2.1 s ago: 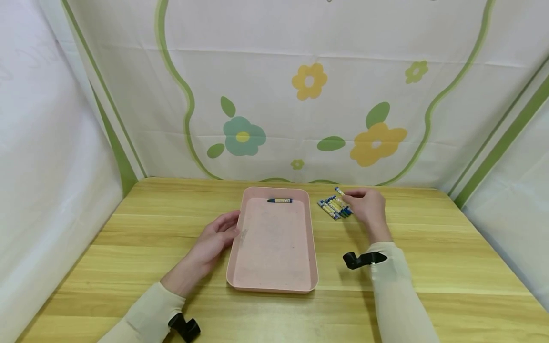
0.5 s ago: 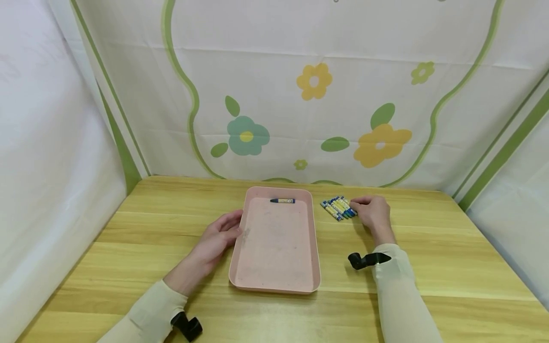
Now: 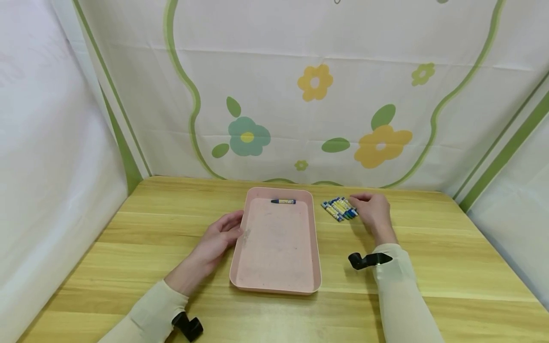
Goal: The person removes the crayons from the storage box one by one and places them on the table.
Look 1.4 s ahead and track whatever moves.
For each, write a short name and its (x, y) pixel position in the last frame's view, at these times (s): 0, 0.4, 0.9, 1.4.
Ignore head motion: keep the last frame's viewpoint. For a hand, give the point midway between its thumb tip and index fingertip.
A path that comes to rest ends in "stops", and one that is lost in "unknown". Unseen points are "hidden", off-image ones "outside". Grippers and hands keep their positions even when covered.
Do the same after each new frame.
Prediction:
right hand: (351, 198) (347, 192) (335, 190) (322, 188)

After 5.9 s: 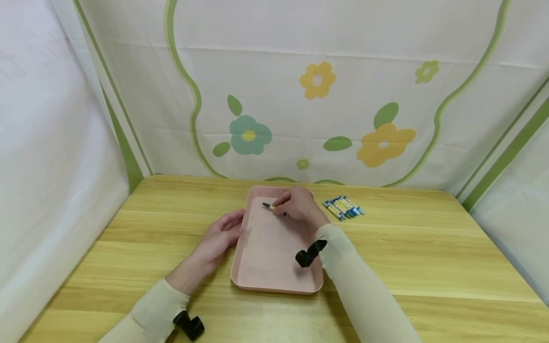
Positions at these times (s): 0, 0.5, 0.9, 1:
dark green crayon: (274, 209) (278, 204) (287, 195) (291, 193)
right hand: (272, 210) (277, 205) (288, 198) (290, 196)

